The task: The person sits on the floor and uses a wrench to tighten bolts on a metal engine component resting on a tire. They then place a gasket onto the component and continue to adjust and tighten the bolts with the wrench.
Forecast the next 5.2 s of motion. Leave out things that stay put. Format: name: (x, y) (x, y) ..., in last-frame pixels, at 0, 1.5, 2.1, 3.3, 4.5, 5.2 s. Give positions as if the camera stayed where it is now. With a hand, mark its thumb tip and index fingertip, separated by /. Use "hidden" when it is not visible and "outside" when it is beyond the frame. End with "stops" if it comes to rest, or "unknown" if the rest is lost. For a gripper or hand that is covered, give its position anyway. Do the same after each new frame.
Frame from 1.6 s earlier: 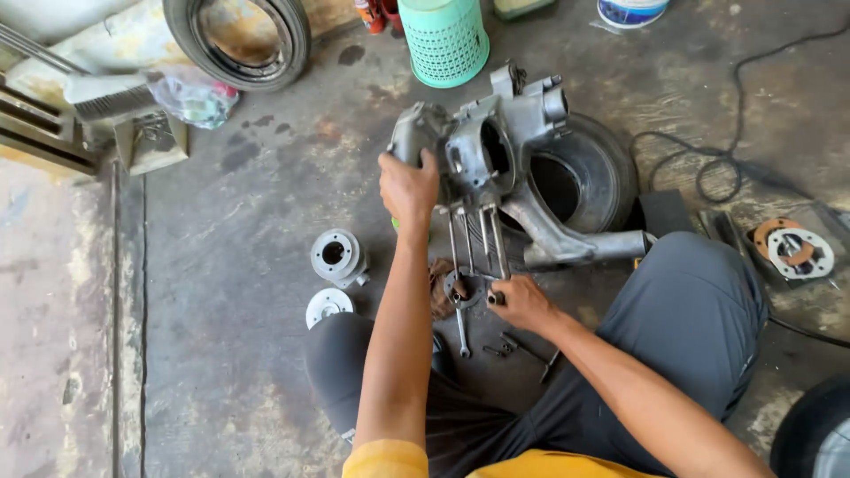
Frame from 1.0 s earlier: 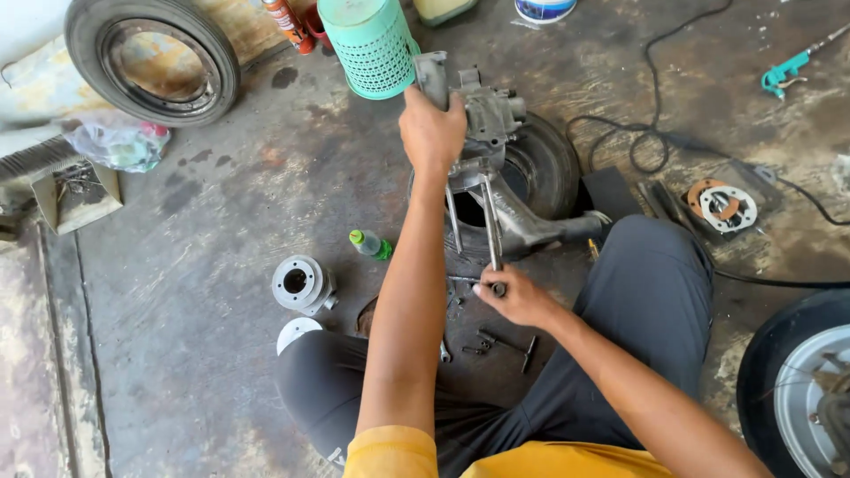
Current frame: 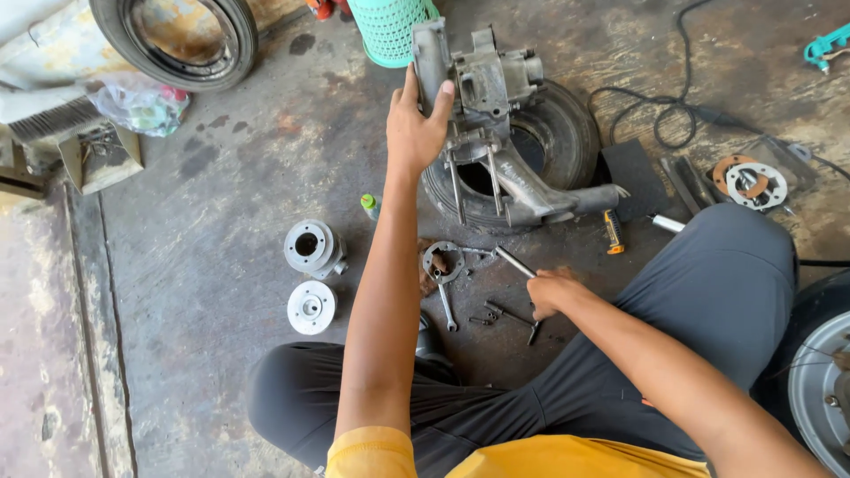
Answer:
gray metal engine crankcase: (481, 106) (490, 104) (490, 98) stops
T-handle socket wrench: (522, 270) (543, 269) stops
gray ring gasket: (444, 262) (444, 262) (444, 262) (444, 262) (487, 240) (447, 262)
left hand: (449, 87)/(410, 62) (375, 54)/(386, 51) (416, 44)/(428, 42) (395, 166)/(405, 171) (470, 245)/(466, 238) (440, 262)/(436, 260)
right hand: (541, 317)/(546, 299) (609, 1)/(602, 3) outside (581, 112)/(572, 120) (521, 241)/(519, 235) (527, 239)/(526, 237)

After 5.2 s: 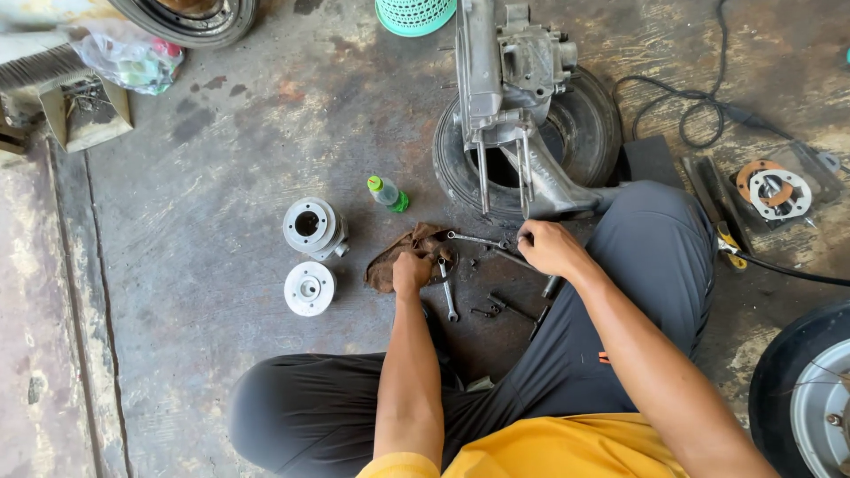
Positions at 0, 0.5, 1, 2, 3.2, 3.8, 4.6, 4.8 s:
gray metal engine crankcase: (513, 90) (513, 90) (519, 69) (496, 98) (488, 89) (491, 95) (501, 67) (501, 67)
gray ring gasket: (438, 258) (445, 253) (445, 253) (445, 253) (445, 253) (445, 253) (435, 238) (439, 217)
left hand: (431, 257)/(427, 255) (414, 199)/(425, 209) (406, 68)/(415, 61) (432, 48)/(451, 59) (363, 47)/(389, 57) (408, 39)/(423, 44) (420, 247)/(410, 243) (420, 223)/(413, 219)
right hand: (524, 242)/(522, 239) (557, 220)/(550, 221) (593, 72)/(598, 67) (518, 93)/(520, 111) (517, 94)/(514, 114) (518, 96)/(516, 117) (576, 108)/(582, 105) (576, 146)/(569, 150)

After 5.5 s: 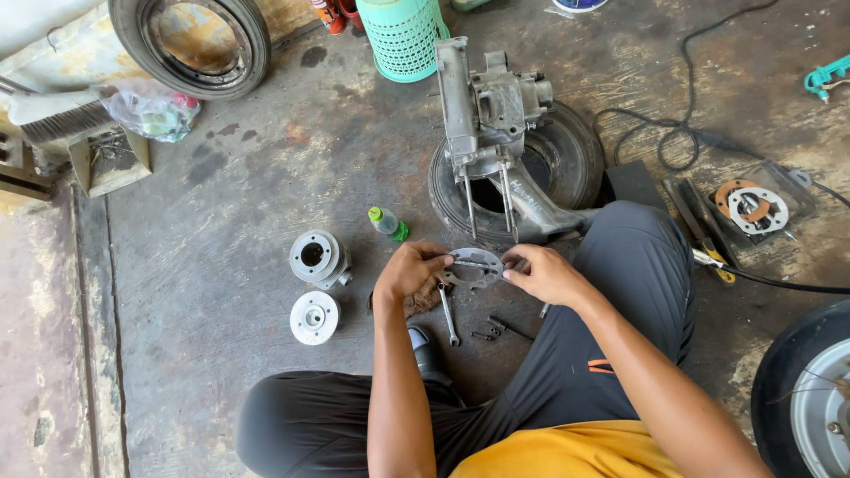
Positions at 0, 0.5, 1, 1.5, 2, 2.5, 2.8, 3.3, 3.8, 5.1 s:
gray ring gasket: (474, 267) (505, 237) (505, 235) (502, 234) (500, 233) (500, 233) (502, 232) (499, 233) (486, 235) (497, 230)
left hand: (450, 263)/(450, 256) (478, 245)/(475, 231) (478, 240)/(475, 235) stops
right hand: (513, 274)/(507, 261) (537, 241)/(537, 232) (538, 236)/(536, 227) (536, 235)/(535, 227) (535, 233)/(534, 226) (536, 235)/(535, 227) (534, 234)/(534, 227) (531, 233)/(531, 227) (493, 234)/(489, 225) (528, 234)/(525, 218)

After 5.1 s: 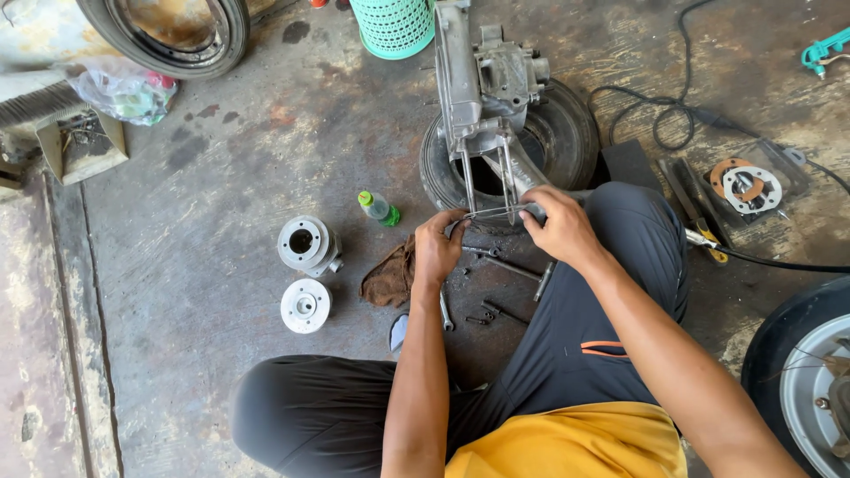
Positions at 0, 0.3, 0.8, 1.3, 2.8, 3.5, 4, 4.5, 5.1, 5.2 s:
left hand: (468, 222)/(467, 219) (467, 222)/(467, 220) (501, 227)/(487, 215) (501, 220)/(494, 214) (495, 221)/(492, 218) (498, 215)/(491, 212) (433, 231)/(421, 218) (466, 150)/(435, 159) (441, 241)/(433, 226) (454, 253)/(444, 233)
right hand: (524, 216)/(521, 200) (521, 215)/(515, 208) (523, 219)/(516, 210) (521, 218)/(516, 208) (486, 189)/(492, 205) (487, 185)/(493, 200) (484, 202)/(492, 205) (491, 184)/(487, 189) (499, 165)/(480, 186) (498, 167)/(483, 188)

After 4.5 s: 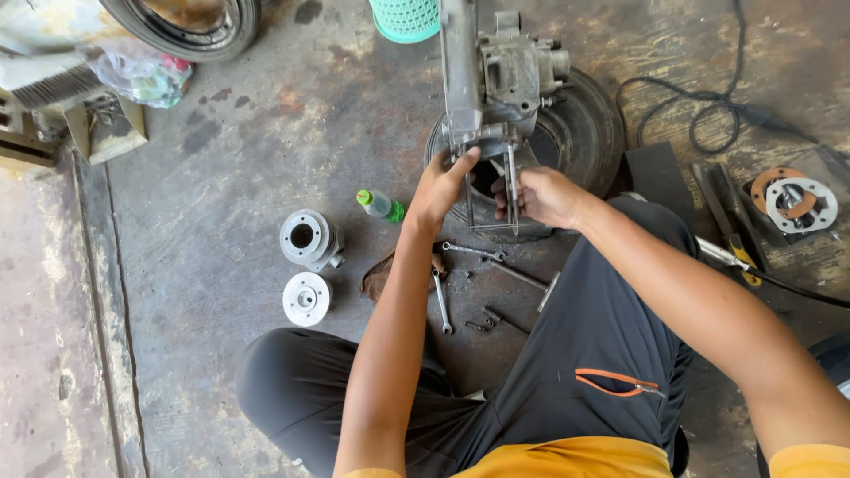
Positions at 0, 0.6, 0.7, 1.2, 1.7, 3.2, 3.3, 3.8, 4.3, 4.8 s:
left hand: (477, 148)/(446, 152) (447, 244)/(441, 224) (461, 255)/(454, 231) (503, 222)/(500, 217) (504, 217)/(499, 212) (477, 225)/(469, 214) (470, 226)/(464, 216) (465, 225)/(464, 220) (478, 222)/(474, 219) (470, 225)/(469, 222)
right hand: (505, 183)/(500, 188) (515, 164)/(493, 184) (514, 165)/(496, 187) (508, 169)/(513, 187) (509, 168)/(516, 184) (513, 162)/(505, 180) stops

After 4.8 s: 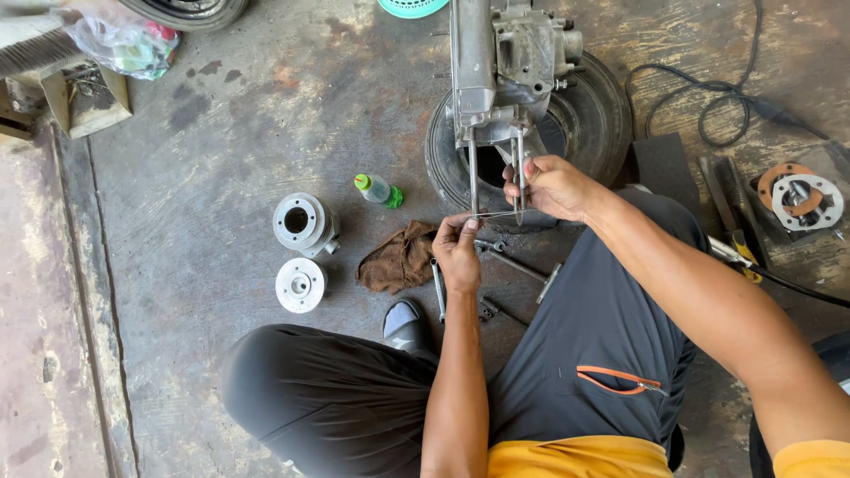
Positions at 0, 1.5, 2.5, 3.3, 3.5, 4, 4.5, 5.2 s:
gray ring gasket: (497, 214) (517, 192) (498, 208) (485, 209) (485, 207) (484, 213) (483, 206) (502, 196)
left hand: (473, 220)/(472, 218) (526, 198)/(526, 191) (463, 217)/(475, 197) (478, 211)/(477, 213) (478, 212)/(476, 213) (479, 215)/(474, 216) (475, 206)/(470, 207) (479, 214)/(477, 195)
right hand: (526, 158)/(504, 177) (526, 154)/(531, 175) (526, 177)/(525, 166) (494, 206)/(507, 208) (494, 208)/(509, 208) (496, 210)/(511, 203) (497, 200)/(509, 201) (552, 219)/(551, 209)

